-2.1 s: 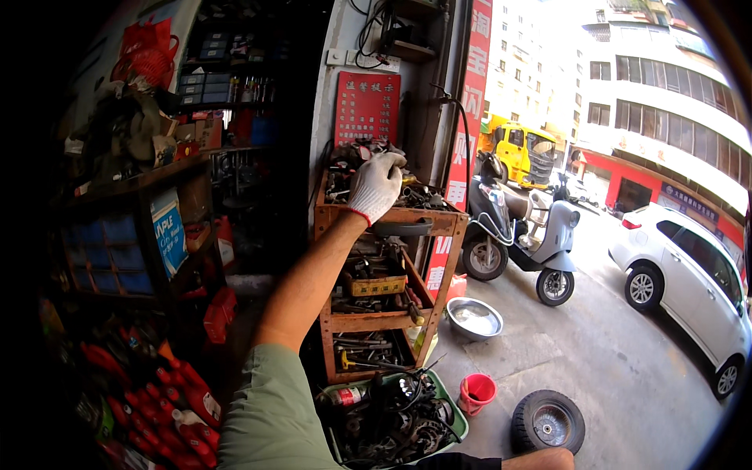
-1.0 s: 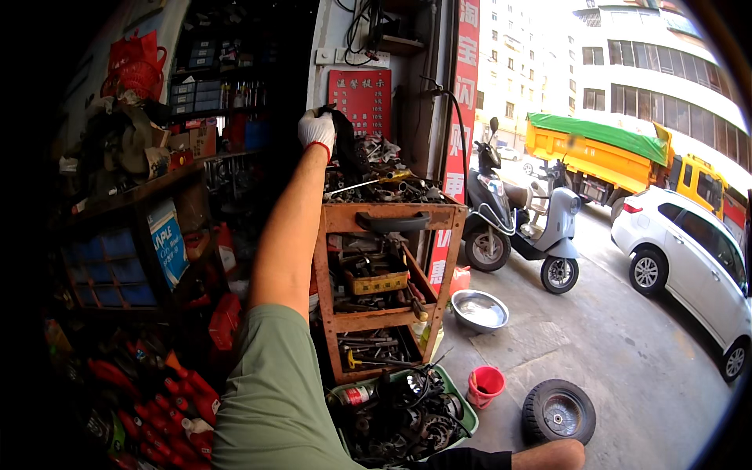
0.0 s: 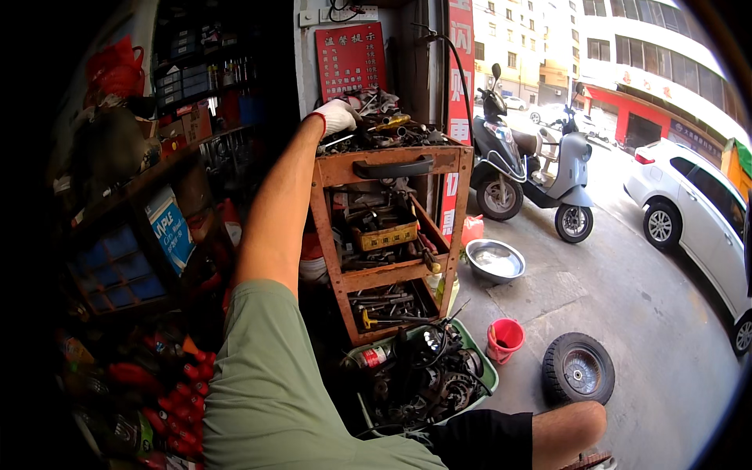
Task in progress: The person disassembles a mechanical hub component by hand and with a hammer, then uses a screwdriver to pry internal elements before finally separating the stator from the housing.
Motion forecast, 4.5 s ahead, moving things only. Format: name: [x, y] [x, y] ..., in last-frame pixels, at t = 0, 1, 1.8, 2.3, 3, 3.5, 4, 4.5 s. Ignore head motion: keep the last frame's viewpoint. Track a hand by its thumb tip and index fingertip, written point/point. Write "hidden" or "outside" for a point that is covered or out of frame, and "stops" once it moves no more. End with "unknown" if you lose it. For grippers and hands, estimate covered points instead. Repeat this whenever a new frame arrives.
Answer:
ribbed hub motor stator with cable: [591, 462] outside outside outside outside [581, 466] stops
black T-handle screwdriver: hidden hidden hidden hidden hidden hidden [386, 170] [616, 393]
left hand: [350, 128]/[360, 122] [435, 212]/[437, 209] [379, 238]/[385, 232] [376, 249]/[386, 237] [381, 231]/[382, 224] [364, 216]/[363, 213] [395, 193]/[386, 185] [614, 397]/[610, 400]

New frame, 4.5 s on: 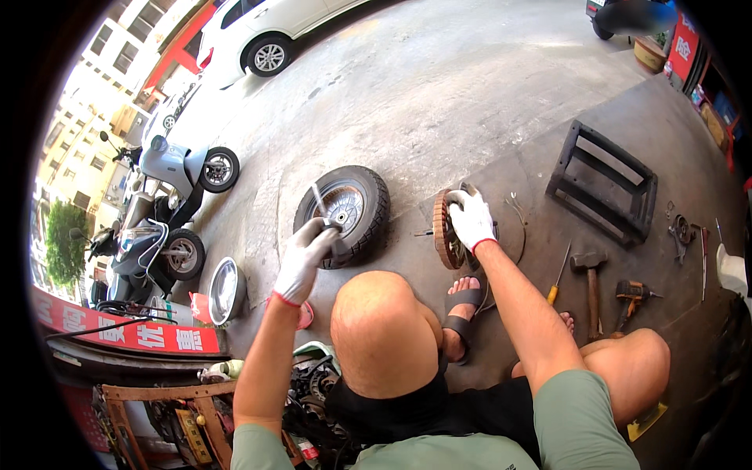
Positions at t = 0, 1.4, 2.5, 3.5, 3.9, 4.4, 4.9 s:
ribbed hub motor stator with cable: [450, 229] [462, 223] [435, 224] [439, 222] [447, 215] stops
black T-handle screwdriver: [329, 223] [504, 213] [504, 251] [488, 245] [503, 241] [501, 243] [496, 251]
left hand: [332, 229]/[340, 229] [460, 213]/[448, 208] [412, 206]/[402, 194] [420, 212]/[409, 202] [434, 211]/[424, 200] [438, 207]/[424, 193] [433, 209]/[420, 199]
right hand: [453, 206]/[449, 196] [512, 192]/[505, 190] [501, 237]/[492, 239] [479, 231]/[467, 236] [490, 228]/[480, 235] [501, 224]/[496, 225] [488, 234]/[480, 241]

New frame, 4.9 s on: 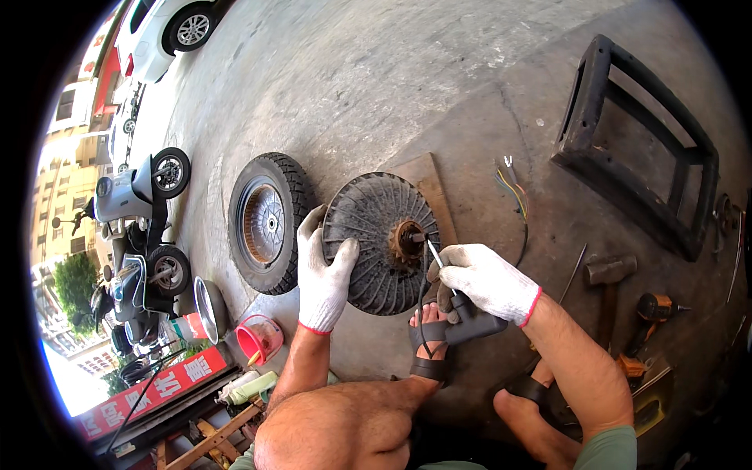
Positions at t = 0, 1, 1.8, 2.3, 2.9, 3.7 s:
black T-handle screwdriver: [461, 303] [474, 258] [432, 290] [428, 283] [457, 274] [445, 291]
left hand: [352, 243]/[334, 219] [343, 237]/[325, 209] [317, 235]/[315, 216] [326, 240]/[314, 214] [338, 238]/[319, 208] [332, 238]/[316, 209]
right hand: [447, 275]/[436, 282] [478, 221]/[471, 219] [414, 261]/[416, 267] [406, 254]/[409, 255] [422, 246]/[431, 250] [432, 255]/[430, 258]

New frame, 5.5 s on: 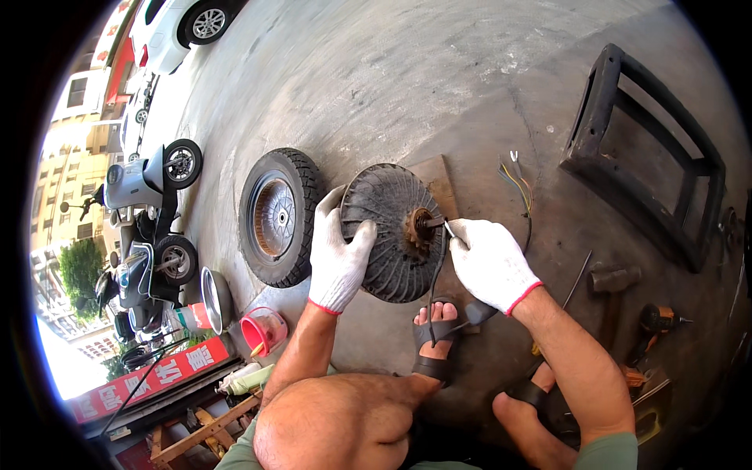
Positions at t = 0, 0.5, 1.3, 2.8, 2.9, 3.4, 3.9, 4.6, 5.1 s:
ribbed hub motor stator with cable: [392, 233] [389, 235] [395, 233] [395, 232] [393, 234] [391, 234] [391, 233] [378, 237] [378, 239]
black T-handle screwdriver: [468, 280] [467, 289] [462, 282] [466, 287] [494, 272] [477, 287] [479, 278] [442, 280] [429, 297]
left hand: [367, 226]/[350, 198] [359, 227]/[340, 197] [370, 221]/[355, 201] [373, 223]/[357, 202] [369, 223]/[354, 203] [364, 225]/[349, 202] [364, 223]/[351, 200] [334, 230]/[325, 206] [336, 235]/[326, 209]
right hand: [455, 238]/[453, 237] [455, 250]/[450, 244] [458, 235]/[458, 234] [461, 236]/[460, 229] [500, 230]/[489, 226] [459, 250]/[458, 244] [458, 239]/[459, 237] [435, 264]/[427, 239] [412, 261]/[407, 260]

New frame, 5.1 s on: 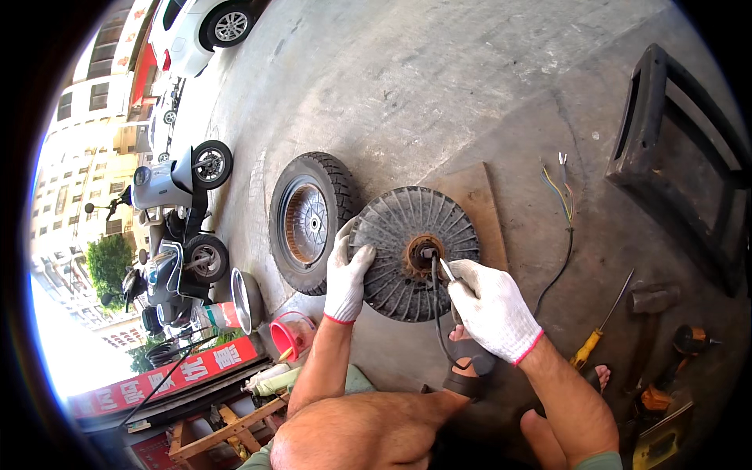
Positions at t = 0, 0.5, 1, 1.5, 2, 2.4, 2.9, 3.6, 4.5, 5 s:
ribbed hub motor stator with cable: [415, 253] [428, 253] [431, 252] [431, 253] [431, 253] [435, 254] [414, 254] [414, 251] [415, 253] [418, 256]
black T-handle screwdriver: [468, 320] [514, 321] [532, 304] [525, 324] [523, 316] [547, 315] [462, 307] [450, 307] [467, 311] [492, 322]
left hand: [371, 248]/[360, 220] [397, 249]/[382, 220] [405, 245]/[390, 217] [405, 246]/[391, 221] [405, 249]/[390, 222] [410, 250]/[394, 220] [370, 251]/[358, 222] [368, 246]/[362, 219] [373, 249]/[362, 222] [379, 252]/[362, 223]
right hand: [452, 281]/[447, 280] [498, 278]/[494, 266] [509, 275]/[510, 279] [520, 284]/[516, 276] [504, 278]/[505, 283] [547, 271]/[544, 270] [461, 263]/[449, 254] [426, 281]/[423, 279] [437, 285]/[439, 281] [480, 279]/[482, 287]

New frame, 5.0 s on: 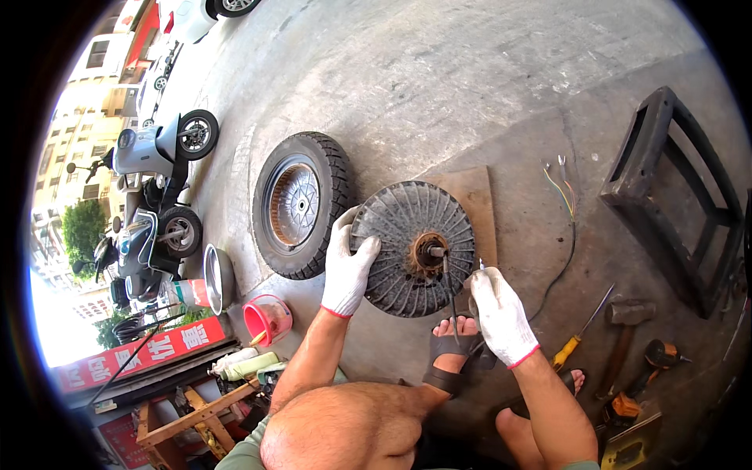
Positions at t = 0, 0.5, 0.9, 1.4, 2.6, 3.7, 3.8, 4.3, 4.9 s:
ribbed hub motor stator with cable: [414, 248] [421, 251] [423, 252] [442, 258] [436, 255] [432, 251] [431, 251] [409, 244] [410, 245]
black T-handle screwdriver: [484, 320] [498, 333] [500, 327] [515, 342] [513, 328] [536, 285] [534, 285] [477, 316] [457, 313]
left hand: [375, 240]/[360, 209] [388, 247]/[372, 211] [391, 250]/[377, 214] [418, 262]/[407, 222] [410, 257]/[395, 220] [403, 251]/[391, 213] [401, 250]/[390, 212] [367, 236]/[358, 205] [365, 239]/[357, 207]
right hand: [477, 276]/[475, 285] [485, 294]/[471, 301] [483, 291]/[471, 299] [503, 300]/[493, 307] [497, 294]/[494, 305] [509, 287]/[509, 284] [504, 287]/[506, 283] [469, 281]/[460, 283] [440, 289]/[442, 280]

